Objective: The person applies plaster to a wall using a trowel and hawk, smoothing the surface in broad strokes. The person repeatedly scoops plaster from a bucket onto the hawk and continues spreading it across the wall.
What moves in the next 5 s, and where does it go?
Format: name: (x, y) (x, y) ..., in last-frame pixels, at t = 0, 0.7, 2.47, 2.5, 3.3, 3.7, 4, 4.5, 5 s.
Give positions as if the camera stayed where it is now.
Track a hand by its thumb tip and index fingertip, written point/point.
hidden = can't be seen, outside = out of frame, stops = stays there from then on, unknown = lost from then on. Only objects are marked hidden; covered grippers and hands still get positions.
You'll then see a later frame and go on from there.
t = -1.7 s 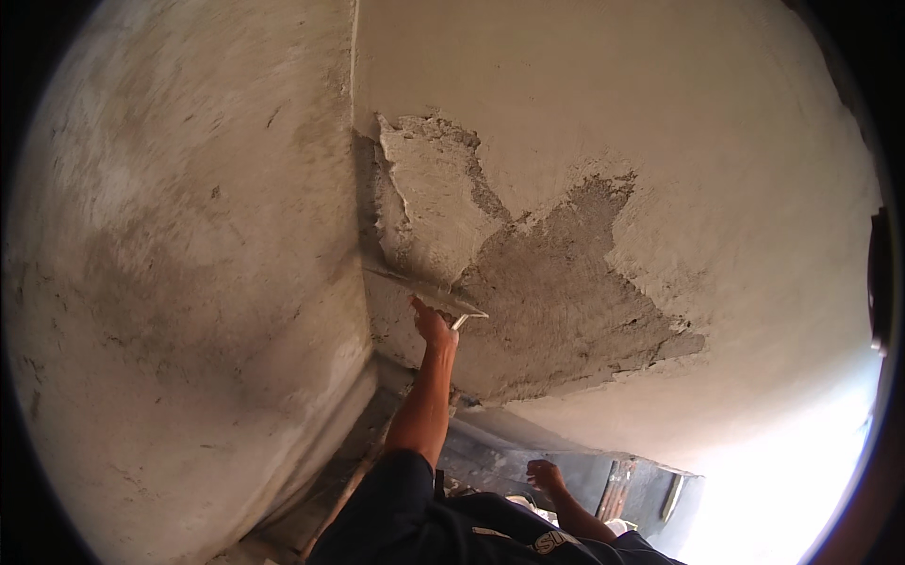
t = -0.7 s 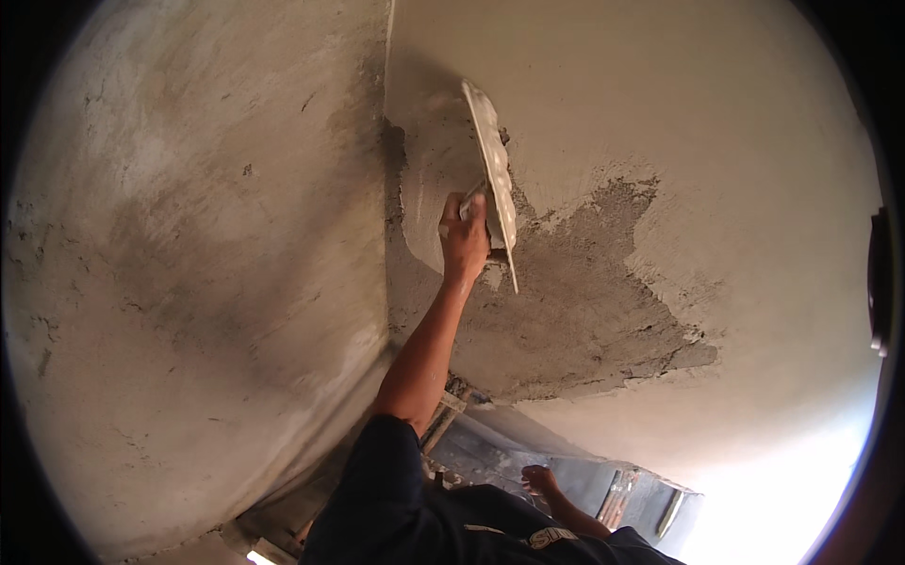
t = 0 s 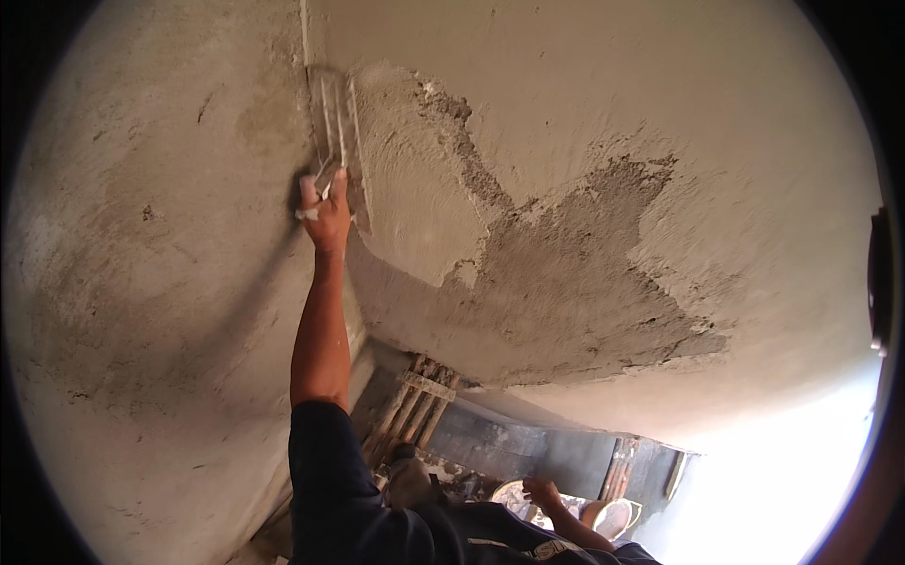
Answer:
rectangular plastering float: (337, 141) (345, 185) (597, 218) (580, 227) (418, 275) (465, 191) (632, 216) (350, 179) (338, 226)
left hand: (343, 172)/(320, 183) (356, 210)/(342, 220) (558, 242)/(525, 228) (550, 266)/(520, 250) (409, 287)/(421, 292) (459, 200)/(452, 213) (602, 262)/(570, 246) (355, 204)/(333, 218) (345, 250)/(314, 252)
right hand: (524, 481)/(521, 484) (512, 477)/(509, 468) (537, 474)/(532, 472) (536, 471)/(531, 468) (541, 465)/(535, 462) (535, 478)/(531, 472) (537, 469)/(535, 469) (524, 481)/(521, 484) (504, 468)/(503, 464)

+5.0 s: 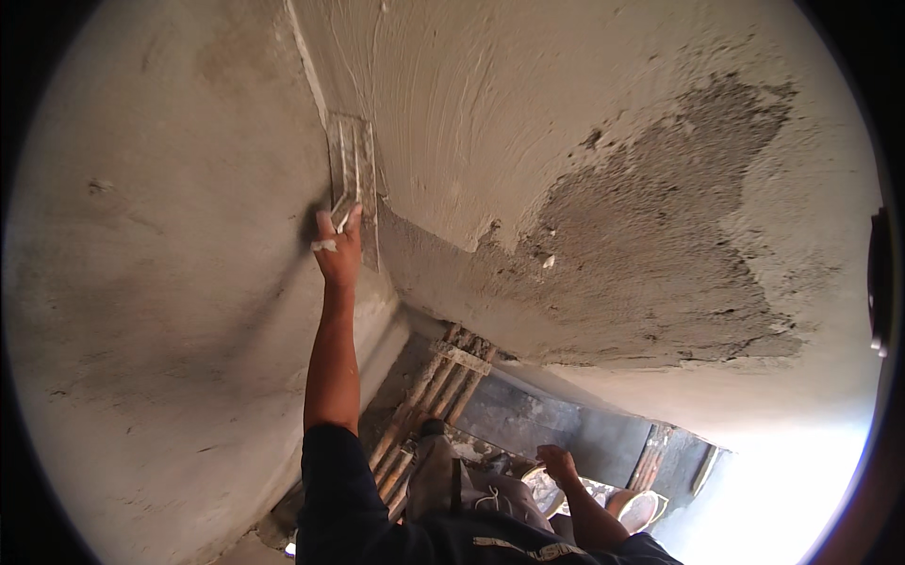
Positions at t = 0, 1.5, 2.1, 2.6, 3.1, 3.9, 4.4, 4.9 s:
rectangular plastering float: (352, 184) (377, 195) (561, 269) (493, 298) (439, 303) (414, 261) (383, 248) (420, 303)
left hand: (360, 210)/(327, 215) (384, 224)/(372, 230) (562, 307)/(544, 299) (494, 334)/(491, 338) (434, 345)/(449, 348) (86, 347)/(64, 344) unknown
right hand: (536, 456)/(535, 451) (524, 467)/(522, 462) (530, 459)/(531, 455) (536, 414)/(543, 391) (444, 370)/(456, 347) (400, 304)/(410, 295) (369, 279)/(376, 280) (414, 328)/(417, 317)

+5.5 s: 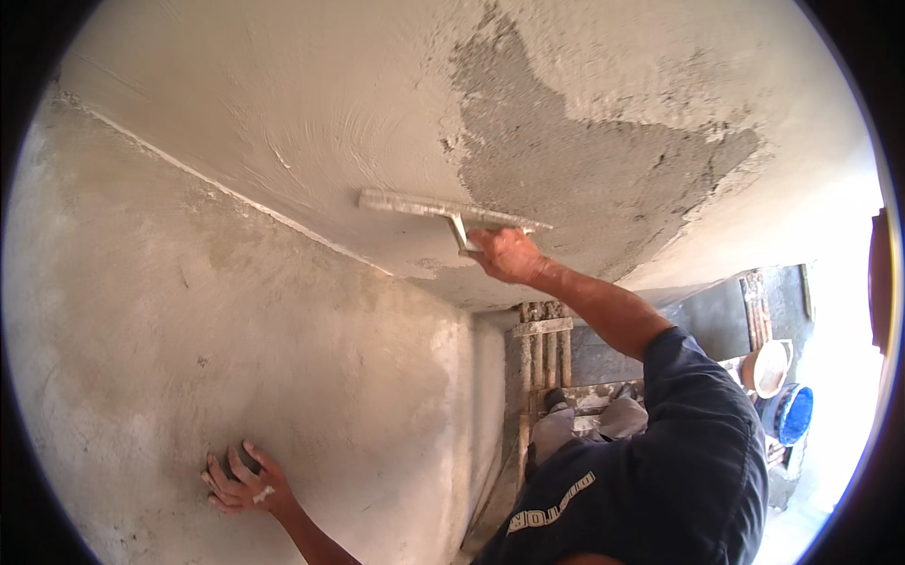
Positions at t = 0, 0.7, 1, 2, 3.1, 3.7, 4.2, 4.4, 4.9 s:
rectangular plastering float: (452, 212) (431, 217) (404, 109) (289, 138) (543, 59) (452, 46) (491, 160) (489, 128) (518, 226)
right hand: (470, 256)/(471, 239) (447, 253)/(450, 235) (430, 180)/(441, 160) (293, 200)/(309, 186) (568, 147)/(565, 138) (494, 112)/(508, 88) (520, 208)/(520, 176) (515, 187)/(519, 159) (530, 260)/(533, 236)

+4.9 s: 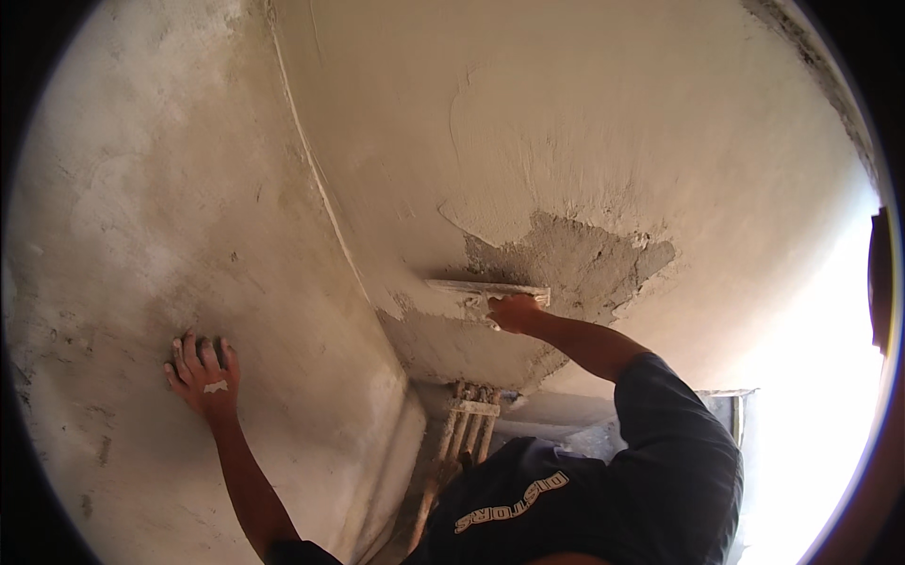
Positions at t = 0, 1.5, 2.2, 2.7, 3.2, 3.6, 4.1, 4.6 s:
rectangular plastering float: (485, 291) (636, 226) (556, 208) (697, 177) (455, 244) (520, 94) (659, 271) (569, 355)
left hand: (216, 344)/(202, 343) (207, 338)/(194, 338) (208, 341)/(194, 341) (204, 341)/(192, 342) (211, 340)/(198, 340) (206, 343)/(193, 343) (207, 341)/(192, 338) (423, 479)/(413, 474)
right hand: (487, 318)/(493, 302) (618, 269)/(621, 253) (560, 252)/(570, 235) (672, 194)/(671, 200) (455, 276)/(465, 263) (504, 139)/(516, 136) (625, 297)/(627, 296) (559, 387)/(565, 386)

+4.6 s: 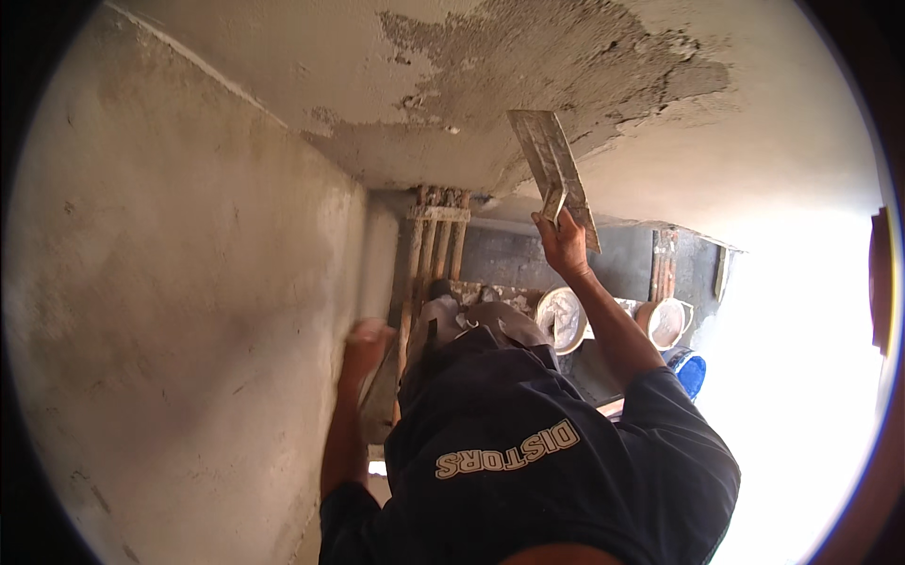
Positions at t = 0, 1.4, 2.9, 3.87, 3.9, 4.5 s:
rectangular plastering float: (553, 177) (485, 213) (473, 205) (498, 232) (499, 234) (500, 243)
left hand: (386, 334)/(376, 326) (337, 316)/(323, 306) (432, 247)/(429, 235) (491, 235)/(497, 236) stops
right hand: (539, 218)/(546, 216) (485, 244)/(495, 241) (473, 228)/(480, 219) (545, 298)/(548, 294) (558, 306)/(563, 304) (557, 356)/(562, 354)

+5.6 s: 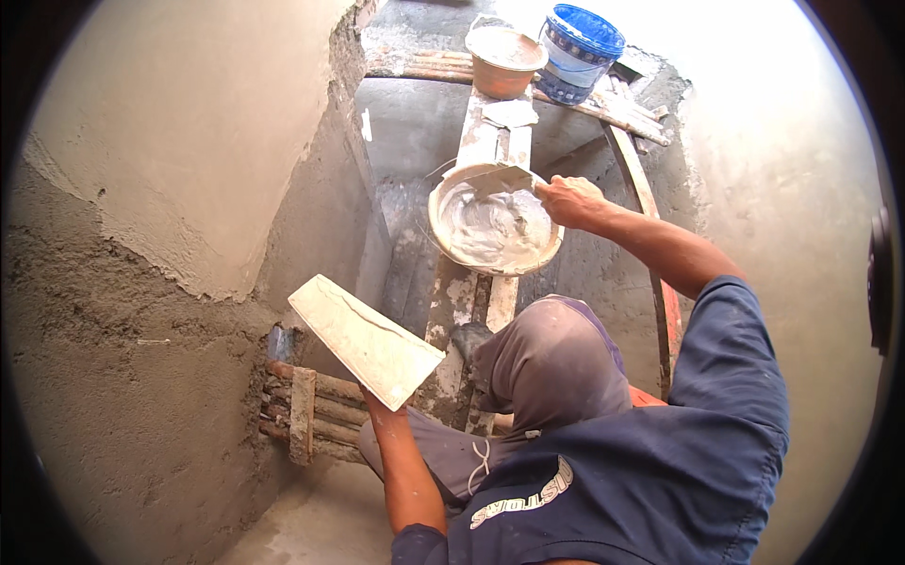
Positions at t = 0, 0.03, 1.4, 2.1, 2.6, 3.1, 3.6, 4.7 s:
rectangular plastering float: (366, 339) (366, 338) (399, 276) (454, 211) (467, 214) hidden hidden (394, 263)
wooden-handled scooping trowel: (512, 181) (510, 181) (499, 250) (519, 207) (514, 220) (520, 215) (504, 216) (509, 234)
left hand: (380, 354)/(368, 334) (378, 354)/(368, 334) (392, 288)/(406, 276) (447, 212)/(459, 207) (452, 217)/(467, 209) unknown
right hand: (552, 204)/(546, 200) (550, 203)/(545, 199) (507, 254)/(505, 262) (545, 257)/(538, 227) (537, 289)/(535, 247) (542, 278)/(541, 240) (525, 266)/(518, 233) (529, 264)/(527, 261)

